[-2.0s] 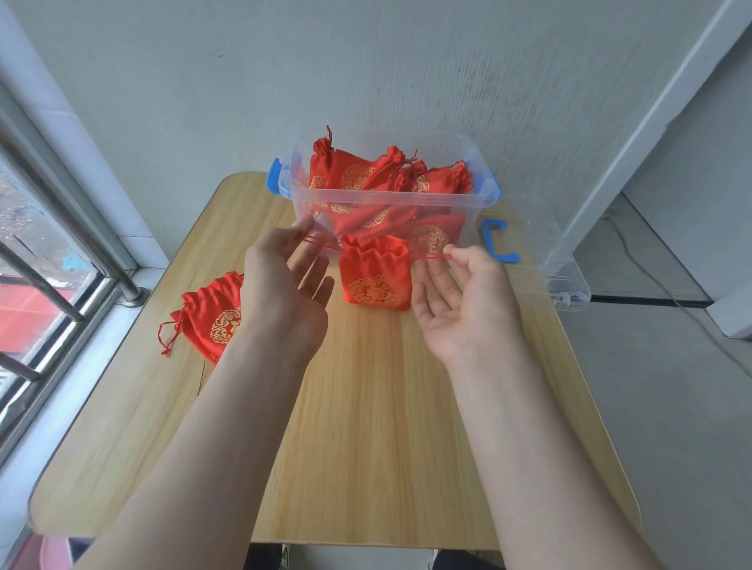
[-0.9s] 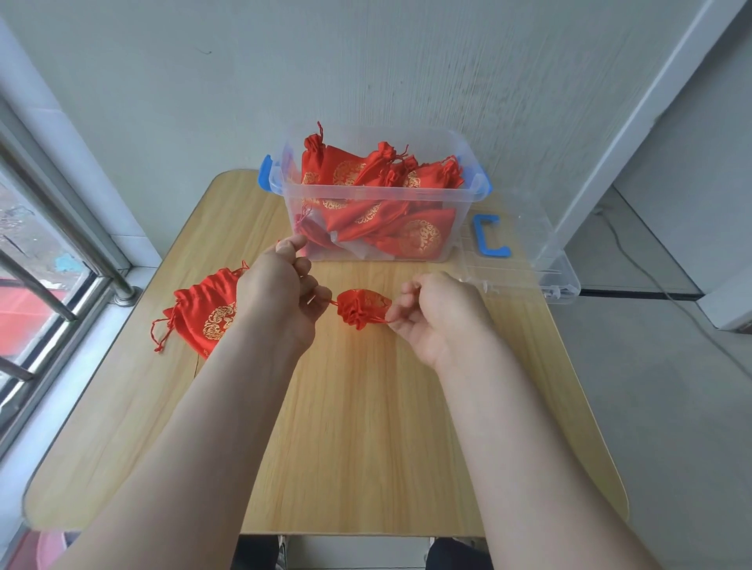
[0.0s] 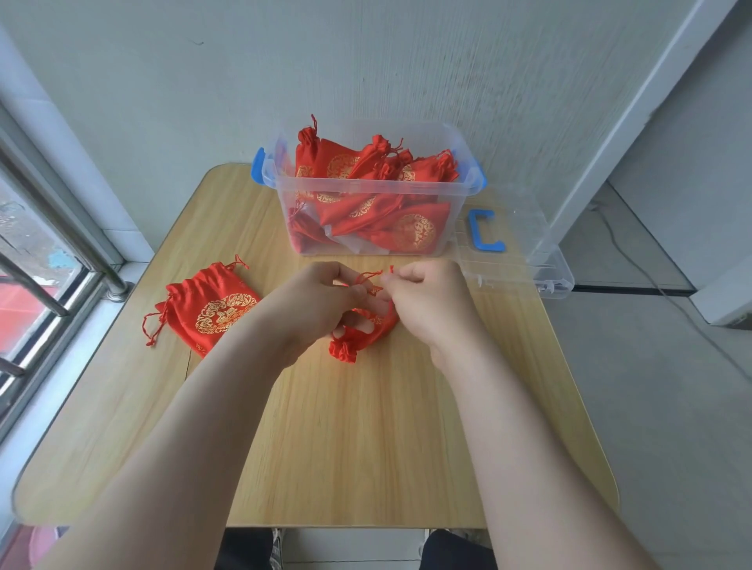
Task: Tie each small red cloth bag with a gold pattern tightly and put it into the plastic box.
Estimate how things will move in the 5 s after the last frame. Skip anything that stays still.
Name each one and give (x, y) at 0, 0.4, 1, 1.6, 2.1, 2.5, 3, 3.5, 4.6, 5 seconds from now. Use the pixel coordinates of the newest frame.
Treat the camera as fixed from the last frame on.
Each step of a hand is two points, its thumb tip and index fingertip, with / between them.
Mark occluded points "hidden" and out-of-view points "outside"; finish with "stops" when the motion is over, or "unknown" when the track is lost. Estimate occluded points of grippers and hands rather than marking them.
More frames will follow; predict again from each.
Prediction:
red drawstring bag with gold pattern: (364, 326) (368, 324) (366, 319) (372, 328) (361, 329) (366, 323) (372, 302) (380, 308) (380, 296) (380, 293)
left hand: (363, 291)/(364, 295) (373, 289)/(381, 300) (354, 285)/(358, 296) (384, 299)/(379, 314) (371, 289)/(368, 301) (360, 301)/(367, 302) (348, 298)/(363, 293) (376, 278)/(370, 300) (361, 330)/(359, 315) (355, 295)/(342, 326)
right hand: (386, 273)/(379, 293) (382, 271)/(375, 278) (396, 278)/(393, 295) (379, 262)/(379, 260) (363, 301)/(364, 280) (372, 290)/(360, 283) (381, 275)/(378, 286) (386, 273)/(385, 286) (391, 312)/(400, 331) (389, 303)/(404, 331)

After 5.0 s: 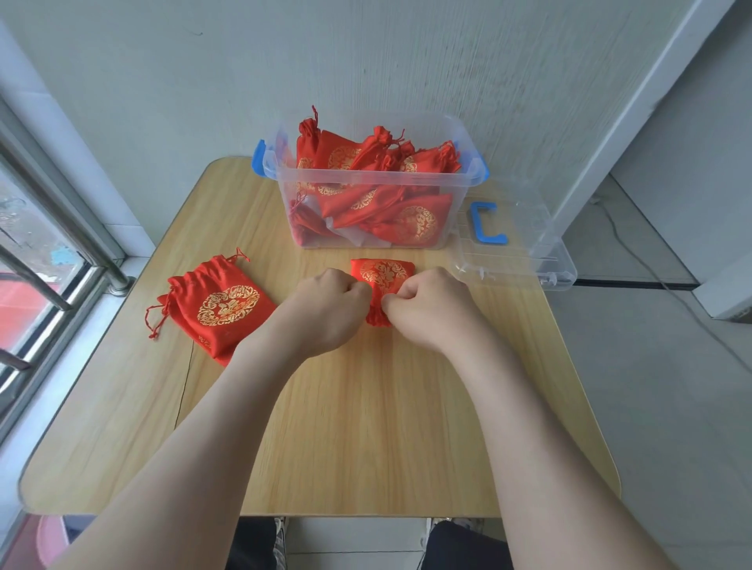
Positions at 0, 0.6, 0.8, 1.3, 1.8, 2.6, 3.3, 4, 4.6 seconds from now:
red drawstring bag with gold pattern: (382, 284) (377, 292) (375, 297) (377, 305) (386, 306) (388, 314) (364, 304) (367, 296) (379, 282)
left hand: (357, 287)/(344, 318) (363, 263)/(357, 288) (368, 267)/(364, 283) (364, 262)/(372, 287) (381, 283)/(380, 296) (370, 310)/(376, 324) (358, 292)/(363, 306) (366, 294)/(357, 272) (365, 286)/(372, 261)
right hand: (391, 295)/(406, 323) (378, 293)/(383, 293) (378, 295)/(375, 296) (374, 274)/(372, 275) (392, 272)/(391, 294) (392, 269)/(385, 263) (365, 305)/(356, 289) (380, 284)/(361, 291) (383, 295)/(378, 293)

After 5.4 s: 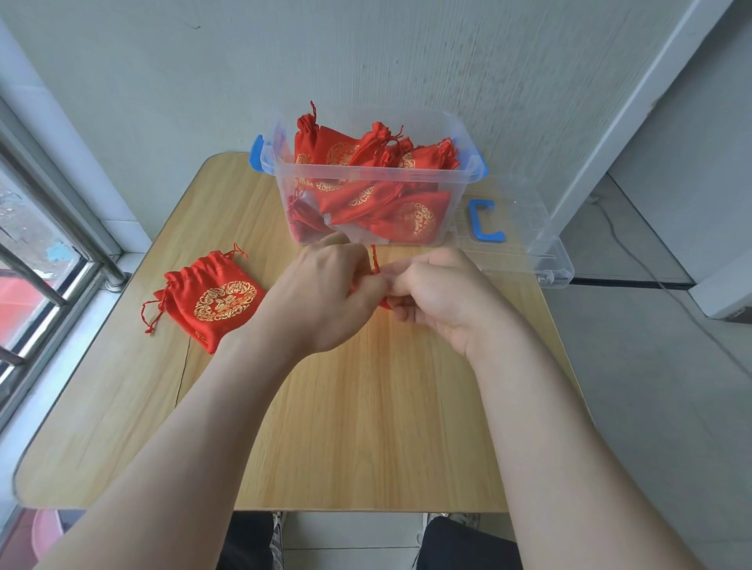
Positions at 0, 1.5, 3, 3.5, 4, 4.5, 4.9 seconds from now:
red drawstring bag with gold pattern: (378, 282) (371, 288) (339, 129) (350, 149) stops
red drawstring bag with gold pattern: (215, 294) (215, 294) (197, 291) (188, 283) (301, 256) (365, 283) (377, 277)
left hand: (372, 275)/(355, 296) (363, 248)/(341, 284) (276, 304)/(273, 278) (255, 297)/(253, 291) (278, 256)/(291, 214) (333, 234)/(350, 263) (345, 210)/(359, 236)
right hand: (381, 290)/(376, 288) (386, 297)/(387, 300) (325, 126)/(327, 134) (318, 224)/(308, 216) (351, 265)/(342, 285) (388, 268)/(374, 259) (403, 263)/(392, 266)

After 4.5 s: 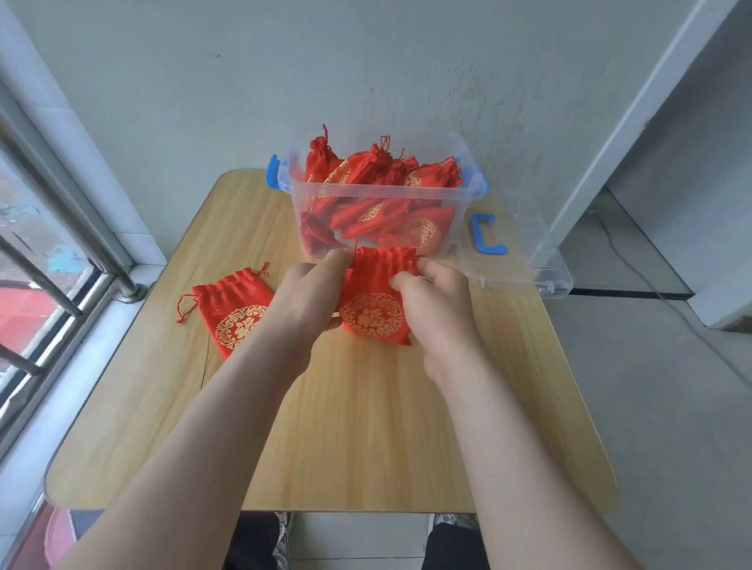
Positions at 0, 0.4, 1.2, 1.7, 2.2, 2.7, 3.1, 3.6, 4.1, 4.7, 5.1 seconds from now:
red drawstring bag with gold pattern: (377, 294) (389, 289) (372, 281) (382, 302) (377, 317) (362, 347) (373, 340) (380, 335) (377, 340) (373, 345) (371, 325)
left hand: (346, 248)/(361, 275) (358, 226)/(369, 250) (318, 223)/(341, 228) (296, 244)/(312, 240) (318, 246)/(344, 250) (365, 285)/(365, 290) (378, 296)/(382, 304) (376, 302)/(374, 313) (378, 304)/(382, 316) (368, 308)/(378, 321) (353, 312)/(370, 315)
right hand: (396, 280)/(383, 272) (411, 276)/(401, 278) (420, 255)/(412, 254) (454, 299)/(449, 283) (450, 300)/(434, 289) (394, 311)/(386, 322) (391, 288)/(392, 288) (401, 287)/(401, 287) (386, 295)/(389, 289) (389, 308)/(376, 314) (389, 305)/(385, 307)

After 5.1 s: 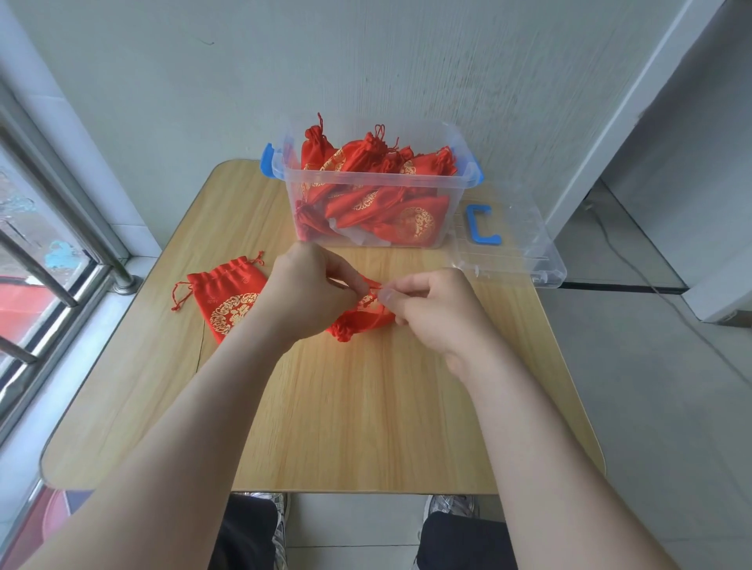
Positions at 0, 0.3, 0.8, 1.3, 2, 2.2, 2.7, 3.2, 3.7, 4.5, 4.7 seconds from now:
red drawstring bag with gold pattern: (364, 309) (369, 321) (369, 299) (374, 300) (373, 294) (373, 297) (371, 297) (372, 299) (372, 310) (379, 302) (379, 301)
left hand: (348, 298)/(364, 301) (387, 296)/(373, 311) (299, 282)/(283, 300) (320, 320)/(339, 304) (358, 287)/(347, 316) (369, 299)/(351, 321) (358, 284)/(342, 310) (369, 275)/(362, 295) (364, 277)/(372, 300) (379, 314)/(379, 318) (371, 311)/(369, 320)
right hand: (383, 291)/(379, 294) (385, 297)/(382, 296) (399, 335)/(400, 332) (397, 340)/(394, 325) (388, 280)/(394, 300) (381, 298)/(377, 304) (372, 299)/(375, 302) (364, 299)/(378, 305) (369, 291)/(369, 297) (389, 290)/(393, 300) (406, 298)/(399, 309)

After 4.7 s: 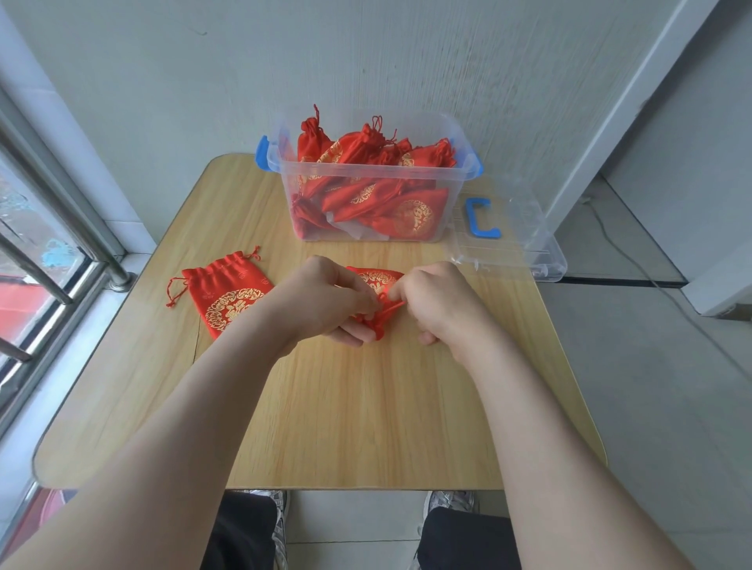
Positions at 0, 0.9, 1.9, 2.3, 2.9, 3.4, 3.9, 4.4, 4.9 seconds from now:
red drawstring bag with gold pattern: (377, 295) (366, 301) (362, 294) (376, 280) (383, 283) (386, 281) (374, 293) (381, 281) (374, 287)
left hand: (370, 305)/(367, 314) (363, 294)/(366, 309) (366, 299)/(359, 295) (359, 291)/(360, 279) (365, 289)/(371, 284) (363, 295)/(368, 297) (360, 264)/(342, 299) (366, 280)/(367, 297) (371, 247)/(350, 293)
right hand: (405, 292)/(398, 303) (379, 293)/(366, 277) (373, 295)/(359, 298) (383, 297)/(375, 298) (382, 296)/(379, 293) (381, 306)/(378, 301) (380, 298)/(375, 293) stops

